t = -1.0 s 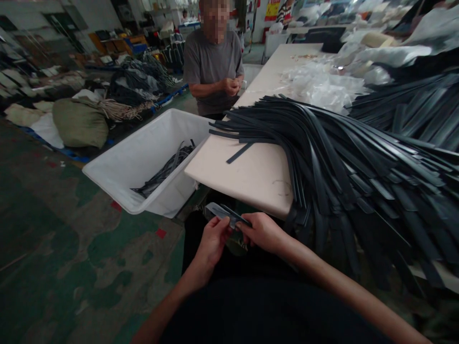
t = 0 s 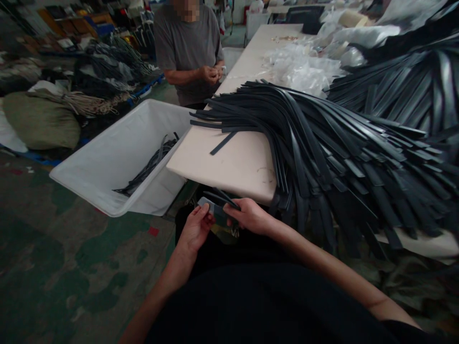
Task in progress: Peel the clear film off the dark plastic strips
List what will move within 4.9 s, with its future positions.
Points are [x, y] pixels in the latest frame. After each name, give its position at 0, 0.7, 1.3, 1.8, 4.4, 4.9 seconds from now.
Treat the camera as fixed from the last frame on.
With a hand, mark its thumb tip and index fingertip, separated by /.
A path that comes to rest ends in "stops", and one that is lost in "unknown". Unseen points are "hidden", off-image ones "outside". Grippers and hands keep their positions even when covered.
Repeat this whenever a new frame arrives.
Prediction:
bunch of dark plastic strips: [227, 200] [284, 208] [266, 164] [252, 161] [304, 170] [300, 175]
dark strip in clear film: [217, 214] [230, 230] [222, 260] [235, 244] [96, 162] hidden
left hand: [210, 205]/[208, 209] [184, 202]/[190, 197] [200, 195]/[203, 191] [233, 197]/[234, 188] [73, 139]/[62, 141] [207, 213]/[223, 191]
right hand: [225, 206]/[224, 215] [258, 231]/[256, 235] [246, 178]/[233, 183] [238, 168]/[228, 168] [287, 166]/[276, 172] [287, 168]/[276, 173]

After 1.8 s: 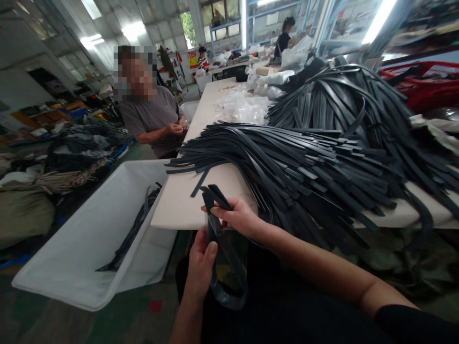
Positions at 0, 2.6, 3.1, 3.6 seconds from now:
bunch of dark plastic strips: [221, 199] [267, 190] [267, 194] [275, 191]
dark strip in clear film: [229, 291] [69, 251] hidden hidden
left hand: [215, 239]/[216, 227] [42, 235]/[28, 242] [178, 277]/[197, 242] unknown
right hand: [209, 210]/[204, 211] [253, 191]/[249, 197] [254, 192]/[250, 197] [264, 188]/[261, 206]

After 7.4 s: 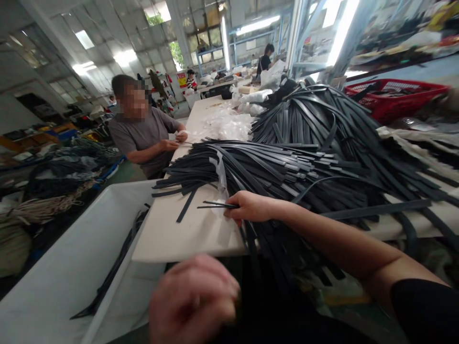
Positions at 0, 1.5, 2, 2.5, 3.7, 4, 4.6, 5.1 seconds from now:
bunch of dark plastic strips: [226, 205] [230, 224] [233, 209] [235, 186] [186, 281] [188, 277] [193, 292] [192, 295]
clear film sleeve: [224, 196] [213, 239] [118, 235] [80, 340] [160, 282] [169, 275] [144, 286] [143, 290]
clear film sleeve: [221, 172] [221, 192] [222, 218] [221, 207] [211, 214] stops
left hand: [215, 264]/[212, 270] [220, 256]/[219, 259] unknown
right hand: [227, 215]/[233, 222] [223, 239]/[225, 245] [224, 221]/[232, 226] [223, 184]/[228, 190] [176, 296]/[188, 316] [176, 297]/[188, 309] [193, 301]/[199, 312] [193, 300]/[200, 310]

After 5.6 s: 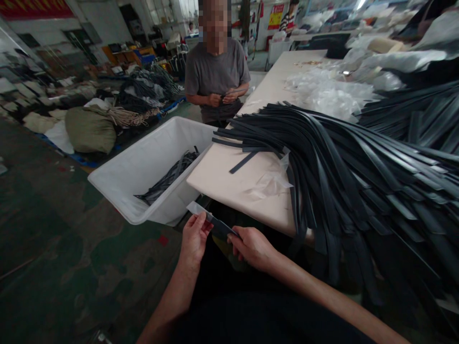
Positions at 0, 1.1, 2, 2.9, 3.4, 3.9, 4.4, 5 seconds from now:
bunch of dark plastic strips: [229, 231] [227, 236] [234, 240] [250, 218] [242, 243] [293, 230] [286, 190] [266, 210]
dark plastic strip: [217, 226] [211, 238] [213, 240] [224, 250] [231, 243] [231, 277] [243, 286] [252, 245]
clear film sleeve: [196, 209] [192, 223] [194, 230] [208, 232] [224, 238] [217, 270] [239, 282] [250, 244]
left hand: [207, 214]/[205, 217] [204, 235]/[205, 238] [206, 236]/[205, 239] [210, 235]/[208, 239] [216, 235]/[223, 235] [166, 224]/[170, 218] [234, 242]/[237, 238] [255, 227]/[257, 227]
right hand: [228, 234]/[229, 243] [224, 244]/[231, 256] [228, 245]/[235, 257] [238, 226]/[230, 228] [231, 246]/[226, 246] [275, 243]/[268, 248] [269, 197]/[256, 191] [253, 212]/[245, 214]

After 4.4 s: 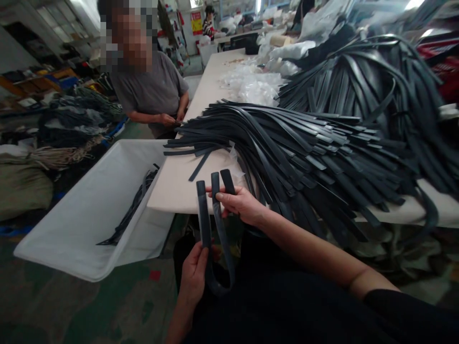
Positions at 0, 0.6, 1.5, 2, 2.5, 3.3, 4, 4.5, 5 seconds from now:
bunch of dark plastic strips: [228, 183] [220, 207] [246, 180] [251, 193] [258, 204] [253, 215] [253, 185] [202, 208] [205, 210]
dark plastic strip: [219, 287] [217, 244] [183, 270] [32, 200] [56, 169] hidden hidden hidden hidden
clear film sleeve: [215, 285] [216, 244] [165, 280] outside [36, 174] hidden hidden hidden hidden
clear film sleeve: [235, 168] [235, 168] [235, 168] [235, 168] [235, 168] [228, 177] [192, 190] [179, 206] [183, 204]
left hand: [208, 247]/[212, 241] [217, 226]/[221, 224] [121, 279]/[127, 274] outside outside/[23, 177] [220, 192]/[216, 185] [181, 189]/[177, 196] [170, 198]/[166, 209] [171, 188]/[168, 201]
right hand: [214, 195]/[206, 193] [207, 214]/[203, 218] [229, 189]/[230, 193] [239, 199]/[229, 207] [246, 209]/[236, 218] [245, 221]/[233, 233] [237, 194]/[226, 203] [192, 226]/[189, 221] [195, 229]/[196, 227]

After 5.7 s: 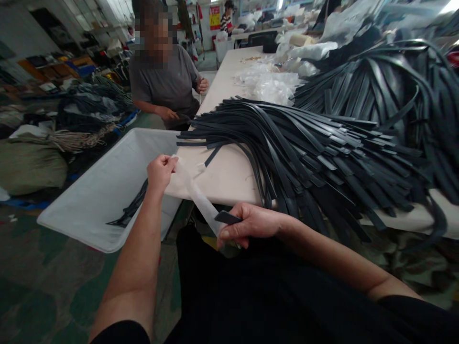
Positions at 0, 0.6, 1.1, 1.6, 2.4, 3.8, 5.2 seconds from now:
bunch of dark plastic strips: [228, 219] [236, 180] [233, 189] [228, 198] [223, 205] [220, 206] [206, 226]
clear film sleeve: [198, 194] [205, 184] [210, 186] [207, 187] [203, 183] [200, 182] [188, 210]
left hand: [176, 158]/[172, 160] [212, 247]/[210, 249] [224, 214]/[224, 216] [229, 214]/[233, 213] [204, 196]/[206, 197] [201, 190]/[203, 192] [195, 221]/[195, 222]
right hand: [220, 232]/[216, 242] [224, 191]/[214, 197] [222, 200]/[219, 205] [222, 205]/[226, 212] [217, 217]/[217, 230] [231, 216]/[233, 226] [213, 232]/[218, 244]

